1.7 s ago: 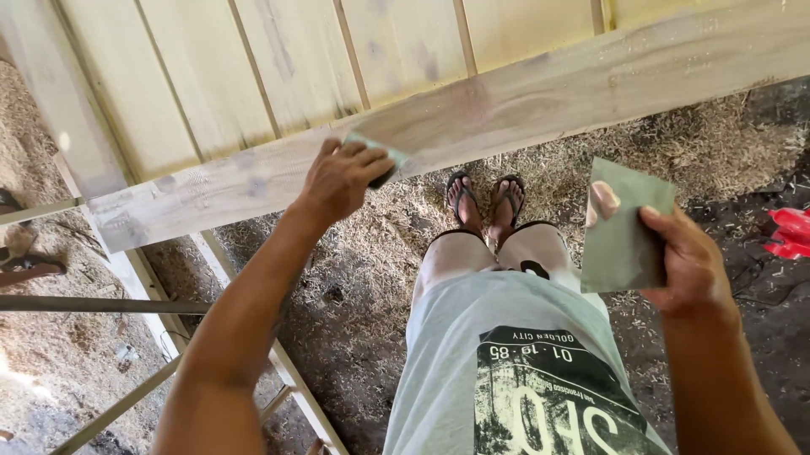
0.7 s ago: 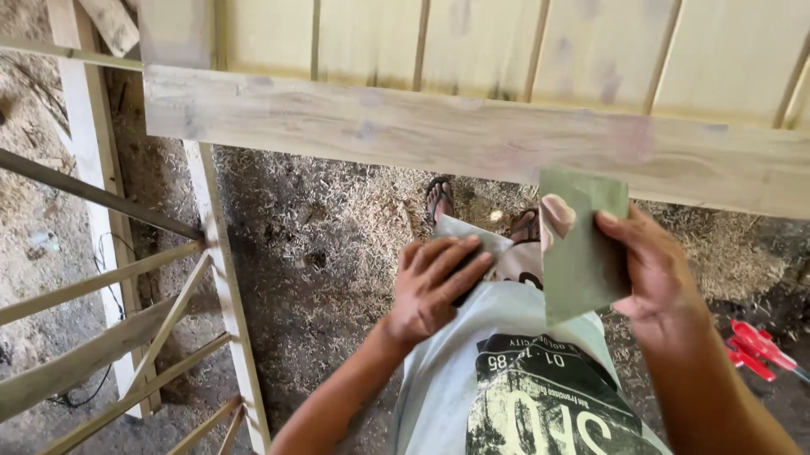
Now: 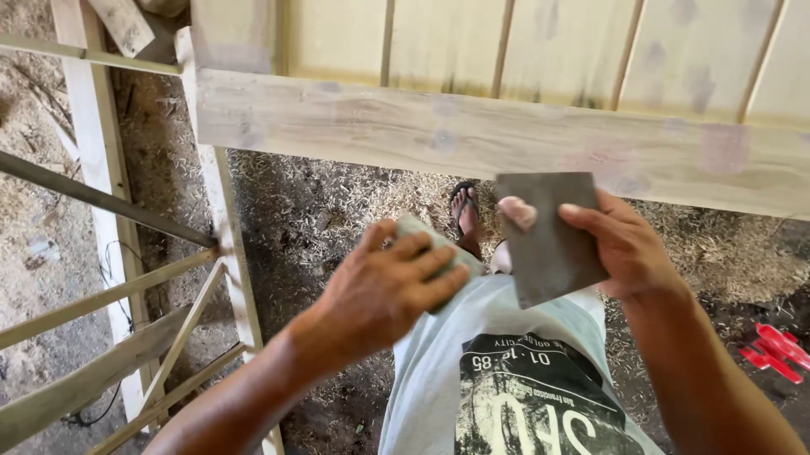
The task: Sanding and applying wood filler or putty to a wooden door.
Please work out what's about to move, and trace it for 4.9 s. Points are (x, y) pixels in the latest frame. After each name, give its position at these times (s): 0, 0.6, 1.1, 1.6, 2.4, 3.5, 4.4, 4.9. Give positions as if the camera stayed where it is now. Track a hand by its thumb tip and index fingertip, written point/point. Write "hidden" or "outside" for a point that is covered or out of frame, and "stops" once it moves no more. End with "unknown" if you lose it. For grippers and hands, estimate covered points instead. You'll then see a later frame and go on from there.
small metal putty scraper: (437, 259) (372, 103) (367, 160) (377, 117) (414, 203) (401, 107) (408, 143) (419, 120)
large metal scraper plate with putty: (552, 236) (617, 257) (611, 259) (610, 266) (564, 249) (592, 257) (590, 268) (594, 270)
left hand: (442, 289)/(465, 269) (351, 108)/(373, 103) (362, 175)/(382, 159) (364, 122)/(380, 115) (399, 212)/(435, 199) (381, 108)/(410, 105) (395, 148)/(418, 135) (401, 130)/(426, 111)
right hand: (564, 209)/(542, 188) (640, 237)/(621, 221) (635, 240)/(618, 226) (634, 248)/(616, 231) (588, 223)/(568, 210) (613, 231)/(591, 210) (611, 243)/(588, 231) (614, 246)/(590, 224)

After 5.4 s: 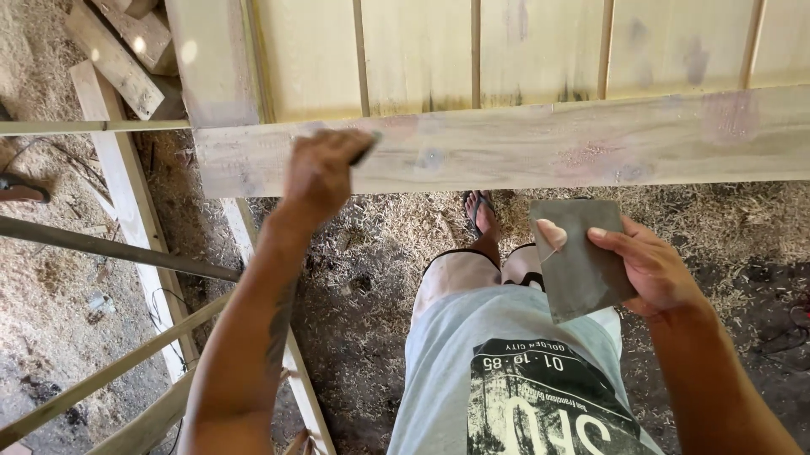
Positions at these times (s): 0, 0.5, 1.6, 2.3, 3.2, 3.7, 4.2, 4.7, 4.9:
small metal putty scraper: (359, 148) (458, 242) (374, 266) (326, 166) (449, 216) (446, 241) (392, 211) (455, 251) (454, 251)
large metal scraper plate with putty: (582, 258) (551, 254) (513, 201) (593, 200) (540, 211) (533, 205) (517, 208) (489, 212) (490, 195)
left hand: (345, 147)/(375, 138) (467, 278)/(473, 253) (379, 284)/(405, 260) (324, 187)/(319, 156) (456, 260)/(460, 214) (471, 268)/(464, 243) (381, 211)/(379, 191) (447, 243)/(442, 226) (447, 251)/(448, 229)
right hand: (600, 229)/(576, 216) (564, 227)/(545, 212) (513, 173)/(483, 168) (602, 171)/(584, 166) (542, 183)/(521, 180) (533, 174)/(510, 169) (515, 174)/(497, 177) (483, 189)/(465, 199) (501, 158)/(488, 177)

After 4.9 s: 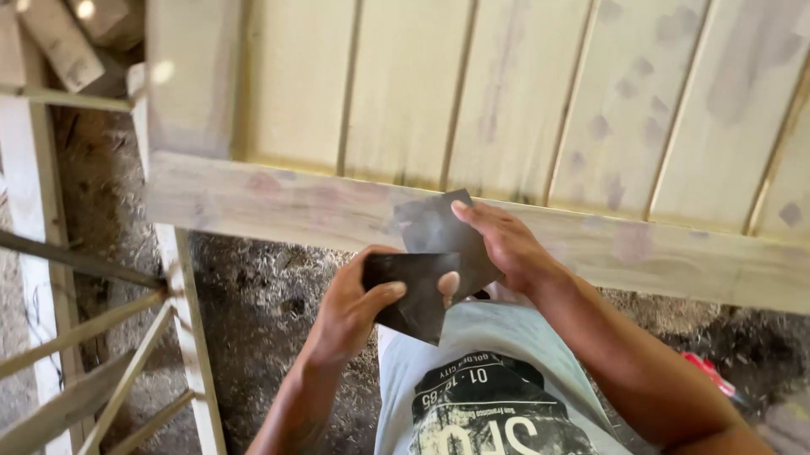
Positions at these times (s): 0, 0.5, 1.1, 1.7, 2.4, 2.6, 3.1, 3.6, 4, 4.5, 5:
small metal putty scraper: (411, 291) (451, 273) (381, 187) (540, 243) (611, 118) (607, 106) (592, 120) (578, 141) (563, 162) (599, 215) (584, 266)
large metal scraper plate with putty: (449, 238) (474, 247) (564, 236) (556, 275) (552, 337) (547, 339) (543, 333) (543, 330) (536, 326) (556, 312) (568, 304)
left hand: (405, 291)/(407, 267) (461, 305)/(477, 289) (366, 202)/(378, 170) (515, 278)/(554, 269) (606, 107)/(611, 120) (602, 91)/(609, 106) (583, 115)/(597, 125) (562, 138)/(584, 143) (544, 166)/(571, 168) (583, 216)/(612, 228) (564, 280)/(590, 291)
right hand: (463, 204)/(449, 219) (484, 245)/(460, 228) (583, 216)/(555, 205) (581, 262)/(562, 239) (577, 334)/(558, 310) (570, 336)/(555, 317) (564, 330)/(549, 313) (565, 328)/(547, 307) (558, 322)/(542, 304) (581, 306)/(557, 287) (591, 296)/(571, 279)

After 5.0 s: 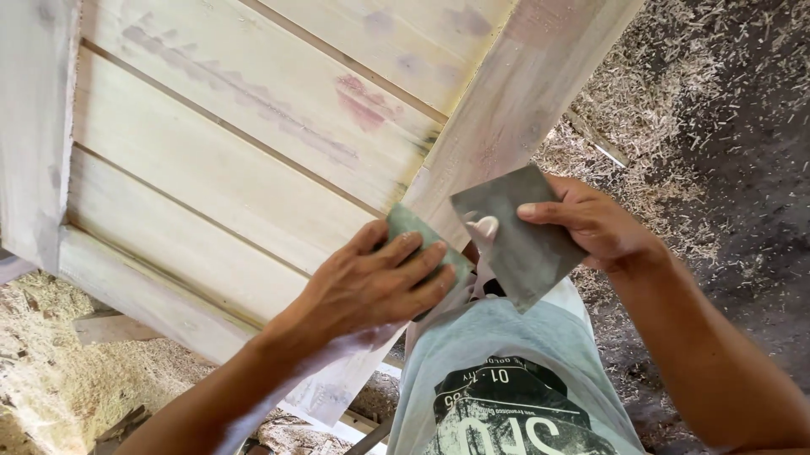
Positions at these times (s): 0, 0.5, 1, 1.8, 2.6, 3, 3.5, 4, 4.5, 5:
small metal putty scraper: (424, 255) (326, 87) (379, 136) (465, 252) (415, 257) (394, 136) (392, 144) (400, 200) (456, 255) (377, 244)
large metal scraper plate with putty: (519, 235) (554, 234) (545, 235) (510, 233) (520, 219) (566, 211) (556, 220) (547, 226) (519, 237) (491, 237)
left hand: (415, 291)/(451, 268) (310, 110)/(330, 78) (372, 156)/(385, 124) (475, 284)/(489, 260) (423, 299)/(450, 264) (389, 153)/(406, 127) (390, 162)/(411, 137) (390, 220)/(417, 194) (471, 287)/(476, 267) (361, 252)/(363, 218)
right hand: (525, 210)/(509, 201) (564, 206)/(547, 190) (555, 208)/(538, 197) (516, 217)/(493, 204) (527, 194)/(506, 179) (576, 184)/(554, 166) (566, 192)/(549, 179) (557, 201)/(538, 186) (523, 213)/(502, 201) (487, 212)/(473, 199)

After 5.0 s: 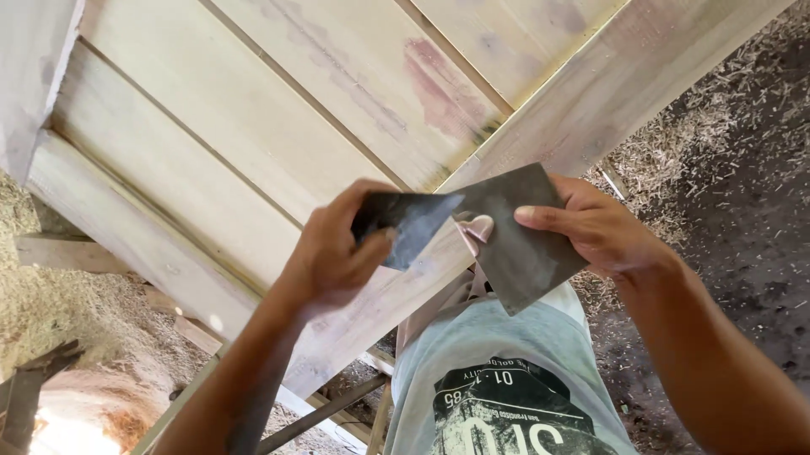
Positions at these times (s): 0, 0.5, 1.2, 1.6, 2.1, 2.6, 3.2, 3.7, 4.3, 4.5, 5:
small metal putty scraper: (405, 225) (449, 255) (407, 236) (323, 233) (320, 225) (272, 28) (302, 69) (318, 82) (452, 179) (426, 189) (385, 194)
large metal scraper plate with putty: (519, 236) (494, 230) (470, 203) (444, 197) (451, 180) (603, 181) (597, 184) (594, 179) (503, 144) (536, 132) (515, 174)
left hand: (387, 230)/(394, 196) (430, 256)/(439, 229) (419, 270)/(420, 251) (343, 259)/(340, 241) (328, 243)/(344, 218) (256, 53)/(271, 24) (283, 87)/(303, 63) (324, 99)/(325, 67) (474, 215)/(471, 177) (447, 215)/(441, 184) (373, 202)/(377, 181)
right hand: (523, 210)/(504, 197) (492, 198)/(475, 208) (475, 189)/(459, 177) (443, 167)/(428, 157) (445, 156)/(436, 141) (607, 154)/(589, 147) (602, 159)/(585, 154) (598, 154)/(582, 148) (508, 129)/(487, 131) (538, 99)/(500, 87) (510, 129)/(495, 132)

